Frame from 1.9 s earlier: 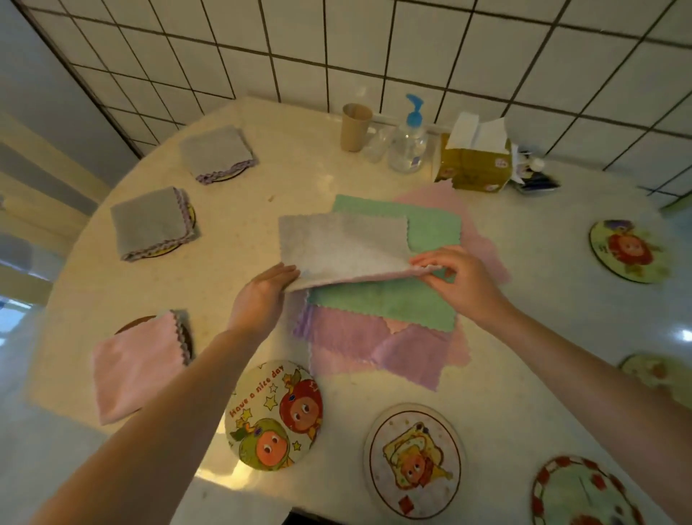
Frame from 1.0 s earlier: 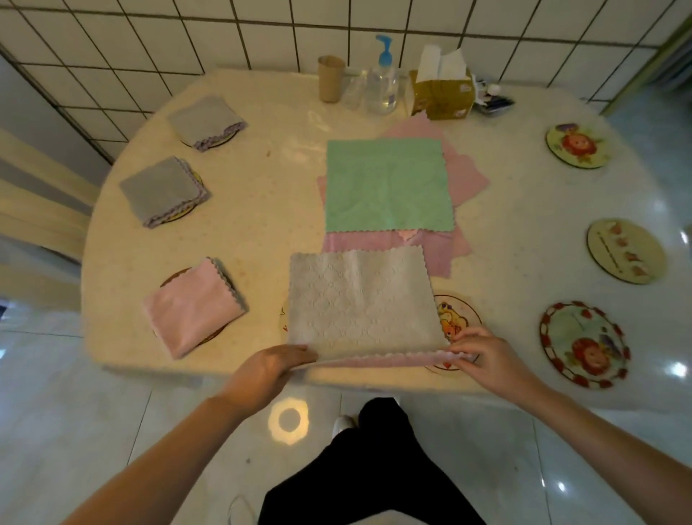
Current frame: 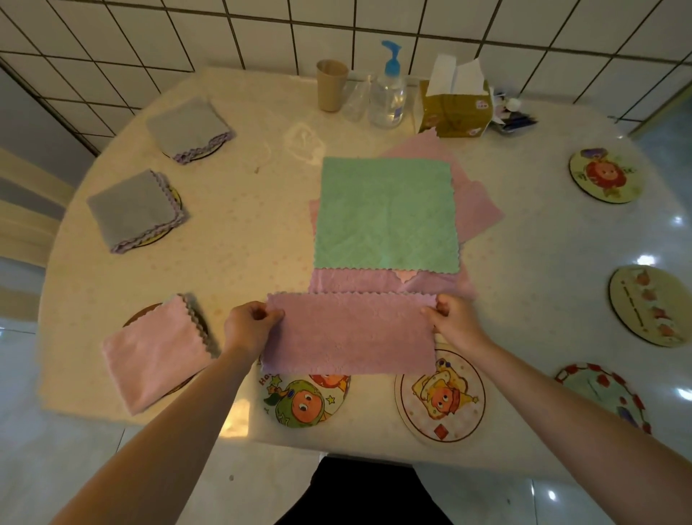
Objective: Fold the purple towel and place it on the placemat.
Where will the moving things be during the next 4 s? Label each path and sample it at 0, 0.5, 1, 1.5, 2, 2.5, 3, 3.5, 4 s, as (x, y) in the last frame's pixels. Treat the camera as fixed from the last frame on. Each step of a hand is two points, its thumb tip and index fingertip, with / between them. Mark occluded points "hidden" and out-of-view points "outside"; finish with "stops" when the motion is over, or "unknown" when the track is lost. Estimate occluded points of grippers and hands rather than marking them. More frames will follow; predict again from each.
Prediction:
purple and gray towel: (350, 333) (350, 333) (354, 327) (349, 326) (342, 385) (338, 386) (330, 381) (298, 372) (296, 374)
left hand: (280, 310)/(275, 321) (276, 302)/(272, 305) (287, 307)/(282, 294) (269, 379)/(294, 349) (275, 429)/(296, 398) (365, 451)/(359, 415) (359, 430)/(362, 402) (267, 391)/(288, 383) (300, 402)/(287, 390)
right hand: (422, 311)/(430, 318) (413, 303)/(428, 310) (433, 302)/(434, 287) (439, 392)/(397, 359) (432, 462)/(391, 447) (415, 379)/(375, 380) (405, 357)/(364, 369) (315, 335)/(333, 337) (289, 331)/(296, 327)

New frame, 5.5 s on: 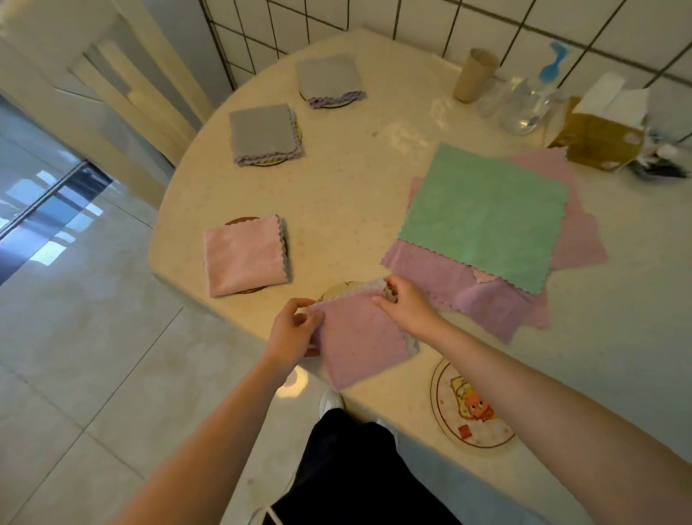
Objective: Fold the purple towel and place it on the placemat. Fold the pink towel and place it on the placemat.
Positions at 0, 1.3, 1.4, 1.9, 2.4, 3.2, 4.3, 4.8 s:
purple and gray towel: (360, 334) (387, 345) stops
green and pink towel: (487, 217) (491, 211) (491, 211) (510, 185) (611, 190) (611, 446) (587, 396) (611, 402)
left hand: (319, 310)/(318, 309) (482, 276)/(492, 259) (497, 280)/(492, 266) (448, 223)/(452, 212) (528, 188)/(545, 173) (514, 469)/(531, 456) (537, 331)/(531, 336) (552, 331)/(550, 322)
right hand: (372, 296)/(378, 284) (529, 305)/(534, 294) (527, 301)/(533, 295) (600, 208)/(602, 211) outside outside (691, 415)/(684, 415) outside

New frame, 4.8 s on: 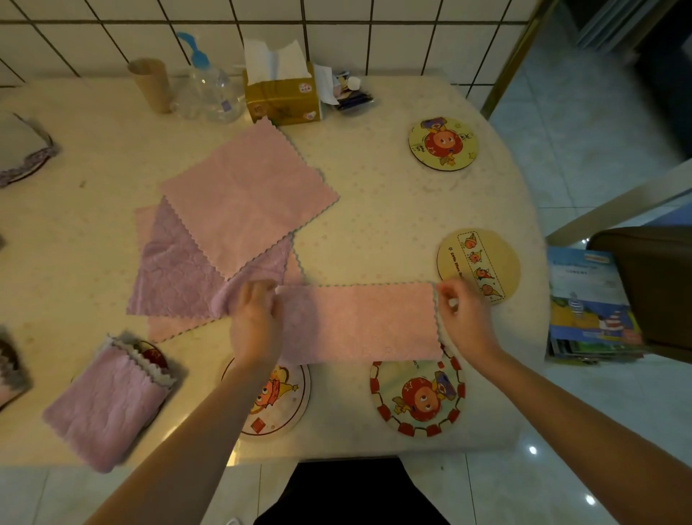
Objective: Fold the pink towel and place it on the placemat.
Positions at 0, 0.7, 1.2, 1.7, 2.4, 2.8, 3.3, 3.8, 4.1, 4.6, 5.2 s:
green and pink towel: (359, 323) (355, 322) (355, 324) (385, 356) (352, 343) (348, 345) (343, 347) (343, 339) (291, 353) (266, 392) (261, 388)
left hand: (277, 295)/(276, 287) (309, 389)/(311, 353) (349, 372)/(335, 344) (430, 404)/(416, 367) (341, 364)/(354, 365) (328, 361)/(339, 364) (332, 380)/(345, 396) (342, 366)/(335, 375) (290, 392)/(279, 386) (252, 430)/(242, 438) (190, 393)/(185, 401)
right hand: (438, 296)/(436, 289) (447, 384)/(410, 357) (452, 361)/(403, 346) (448, 353)/(417, 350) (372, 323)/(382, 319) (344, 315)/(369, 310) (339, 313)/(345, 296) (332, 306)/(341, 305) (301, 312)/(300, 317) (274, 353)/(281, 349) (280, 319)/(282, 311)

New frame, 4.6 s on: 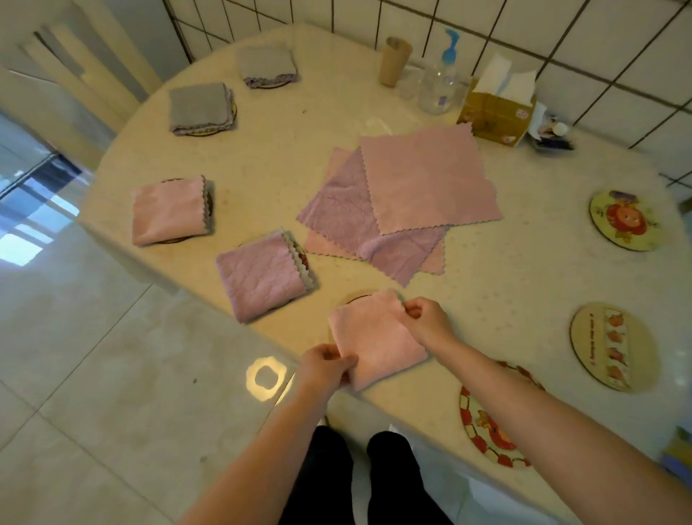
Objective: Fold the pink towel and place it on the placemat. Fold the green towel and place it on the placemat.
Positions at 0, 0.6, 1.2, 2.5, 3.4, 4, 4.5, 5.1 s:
pink and green towel: (429, 179) (429, 179) (427, 174) (523, 214) (520, 359) (504, 342) (504, 341) (512, 333)
left hand: (356, 359)/(346, 360) (328, 301)/(322, 305) (411, 232)/(417, 218) (454, 205)/(467, 202) (442, 388)/(451, 381) (459, 294)/(450, 296) (460, 285)/(452, 289) (492, 380)/(514, 360)
right hand: (397, 311)/(401, 312) (417, 287)/(420, 282) (442, 234)/(444, 223) (639, 239)/(618, 226) (615, 455)/(614, 446) (603, 342)/(602, 337) (596, 330)/(598, 334) (565, 409)/(542, 373)

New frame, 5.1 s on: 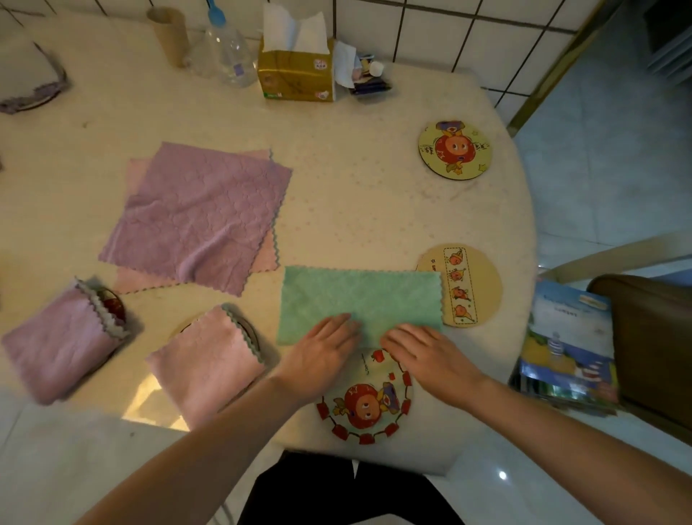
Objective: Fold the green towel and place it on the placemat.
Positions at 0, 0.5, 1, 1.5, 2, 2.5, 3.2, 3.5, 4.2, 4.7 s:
pink and green towel: (361, 305) (360, 304) (360, 305) (382, 354) (386, 362) (359, 333) (357, 339) (361, 337) (361, 330) (369, 389)
left hand: (343, 363)/(360, 336) (336, 379)/(308, 337) (344, 368)/(323, 327) (412, 428)/(410, 395) (412, 432)/(411, 389) (342, 352)/(348, 353) (328, 363)/(310, 355) (326, 362)/(310, 320) (336, 340)/(322, 337) (339, 397)/(330, 393)
right hand: (415, 366)/(386, 339) (439, 362)/(408, 338) (450, 350)/(426, 341) (461, 415)/(441, 399) (458, 359)/(412, 363) (388, 323)/(403, 330) (381, 320)/(393, 317) (382, 340)/(406, 319) (389, 328)/(397, 322) (413, 388)/(412, 379)

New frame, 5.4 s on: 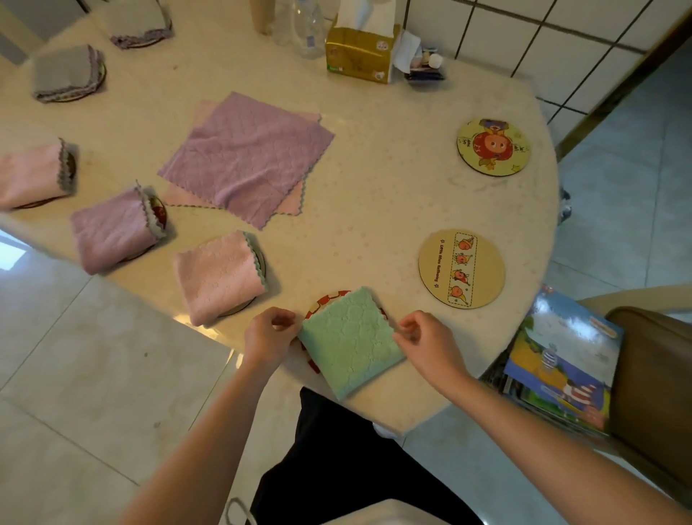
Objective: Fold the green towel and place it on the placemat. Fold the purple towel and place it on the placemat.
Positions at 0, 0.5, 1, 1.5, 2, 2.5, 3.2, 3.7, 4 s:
purple and gray towel: (248, 157) (248, 157) (246, 151) (243, 148) (226, 126) (390, 167) (414, 233) (406, 229) (402, 230)
left hand: (298, 324)/(295, 318) (266, 230)/(271, 221) (267, 203)/(267, 201) (264, 196)/(258, 195) (209, 134)/(217, 136) (344, 207)/(349, 198) (374, 291)/(382, 281) (345, 222)/(344, 225) (338, 218)/(338, 223)
right hand: (394, 333)/(402, 326) (349, 210)/(344, 207) (300, 188)/(290, 181) (278, 175)/(277, 171) (287, 101)/(281, 98) (456, 167)/(447, 164) (513, 252)/(512, 248) (473, 184)/(468, 182) (461, 181)/(461, 183)

